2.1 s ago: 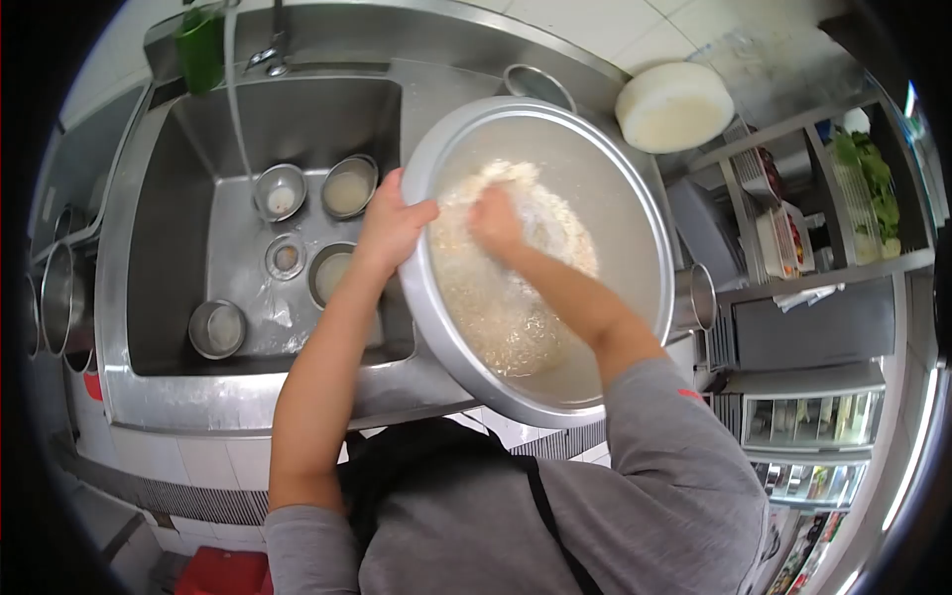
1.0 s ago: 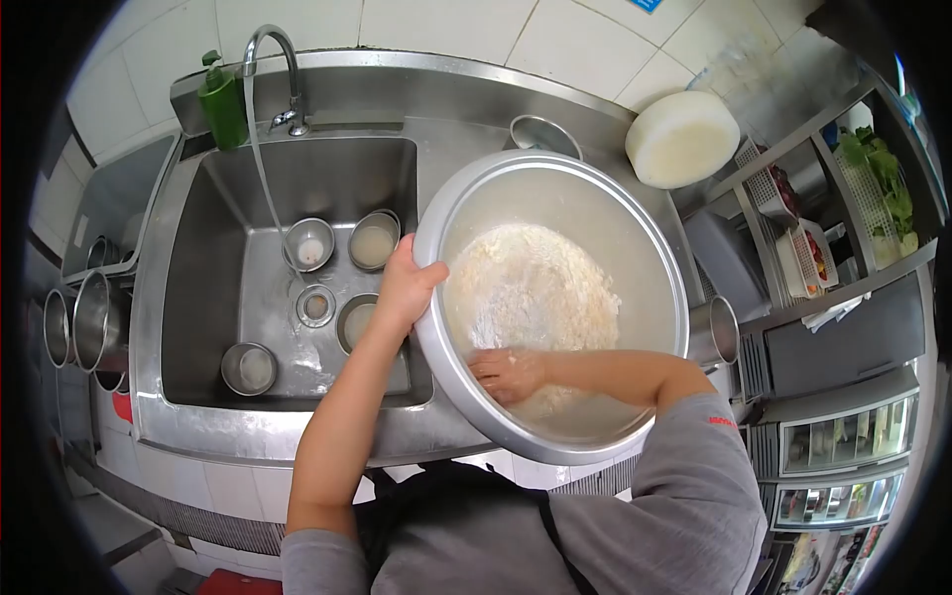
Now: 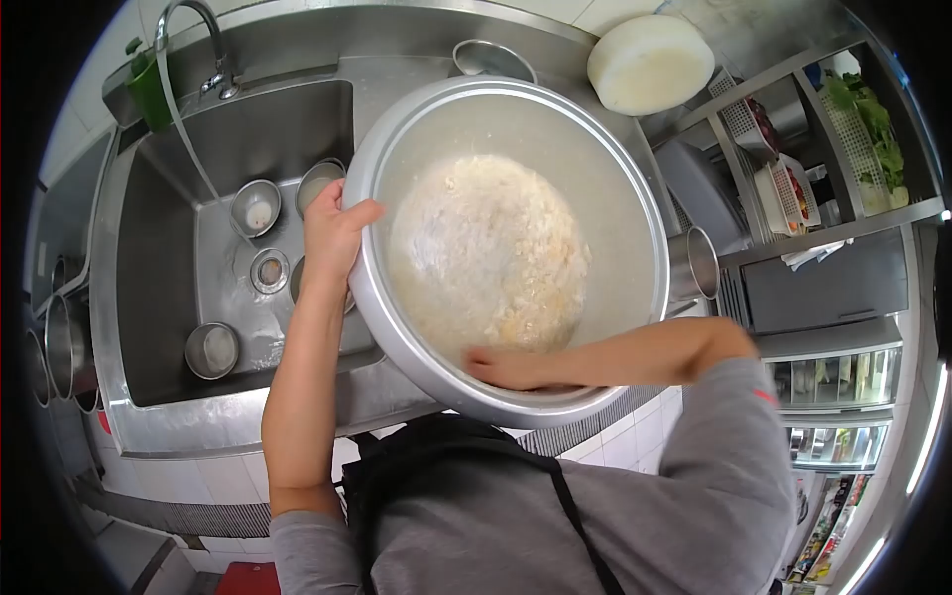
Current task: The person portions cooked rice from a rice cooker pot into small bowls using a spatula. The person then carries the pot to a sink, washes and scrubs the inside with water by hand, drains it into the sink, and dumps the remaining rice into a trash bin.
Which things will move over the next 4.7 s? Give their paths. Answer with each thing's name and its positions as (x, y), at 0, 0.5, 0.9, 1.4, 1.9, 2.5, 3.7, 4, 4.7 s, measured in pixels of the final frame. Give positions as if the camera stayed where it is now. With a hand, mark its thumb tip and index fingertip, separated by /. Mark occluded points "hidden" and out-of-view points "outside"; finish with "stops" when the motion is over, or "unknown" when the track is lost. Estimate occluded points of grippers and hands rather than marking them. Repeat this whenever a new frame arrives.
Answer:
large metal rice cooker pot: (506, 250) (503, 249) (483, 217) (483, 217) (483, 217) (483, 217) (555, 273) (539, 271) (519, 252)
left hand: (380, 202)/(374, 178) (379, 199)/(368, 178) (223, 135)/(226, 135) (208, 81)/(215, 83) (174, 113)/(196, 113) (213, 99)/(216, 89) (333, 233)/(340, 227) (322, 246)/(333, 235) (313, 270)/(329, 257)
right hand: (471, 366)/(468, 364) (452, 235)/(442, 208) (506, 218)/(516, 218) (176, 168)/(176, 155) (202, 166)/(209, 150) (510, 20)/(519, 7) (765, 207)/(756, 180) (764, 188)/(759, 166) (729, 100)/(740, 58)

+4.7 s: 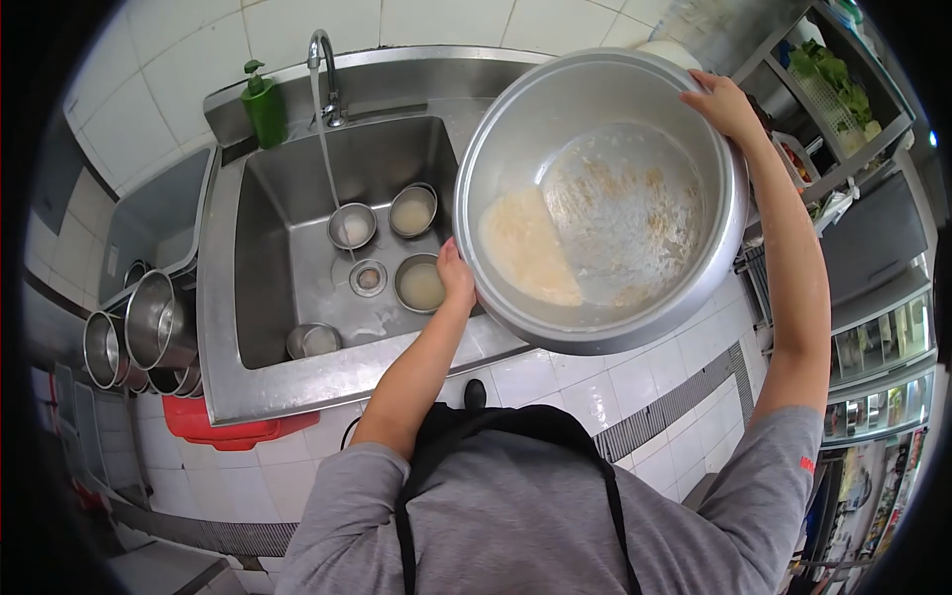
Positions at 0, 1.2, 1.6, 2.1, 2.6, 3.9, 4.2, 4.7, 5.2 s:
large metal rice cooker pot: (599, 202) (586, 194) (577, 192) (578, 191) (575, 190) (570, 189) stops
left hand: (449, 238)/(458, 232) (426, 238)/(440, 234) (437, 244)/(456, 238) (440, 244)/(458, 235) stops
right hand: (686, 91)/(691, 68) (650, 66)/(650, 50) (634, 58)/(633, 45) (629, 57)/(631, 39) (625, 50)/(621, 35) (612, 46)/(613, 32) (614, 45)/(613, 32) (608, 44)/(607, 33) (606, 44)/(605, 32)

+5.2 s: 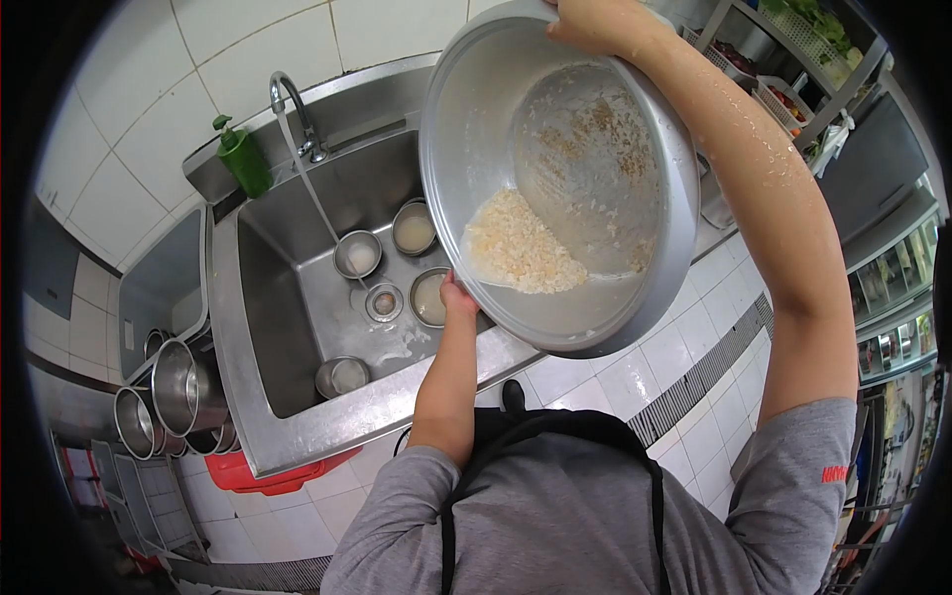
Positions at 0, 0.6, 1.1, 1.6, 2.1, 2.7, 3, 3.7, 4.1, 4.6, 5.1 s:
large metal rice cooker pot: (559, 178) (559, 179) (587, 174) (612, 156) (617, 166) (600, 189) (608, 221) (810, 408) (833, 459) (886, 470) (877, 451)
left hand: (449, 266)/(462, 253) (450, 266)/(463, 256) (536, 182)/(513, 163) (656, 127)/(639, 92) (609, 256)/(615, 242) (534, 280)/(551, 260) (447, 258)/(452, 257) (758, 334)/(755, 336) (811, 401)/(806, 408) (854, 486)/(850, 489) (851, 491)/(850, 493)
right hand: (563, 24)/(560, 12) (561, 25)/(561, 10) (633, 45)/(626, 19) (673, 68)/(659, 39) (675, 67)/(658, 37) (655, 72)/(643, 44) (695, 147)/(698, 136) (858, 430)/(855, 426) (862, 484)/(864, 485) (906, 455)/(909, 455) (879, 427)/(881, 425)

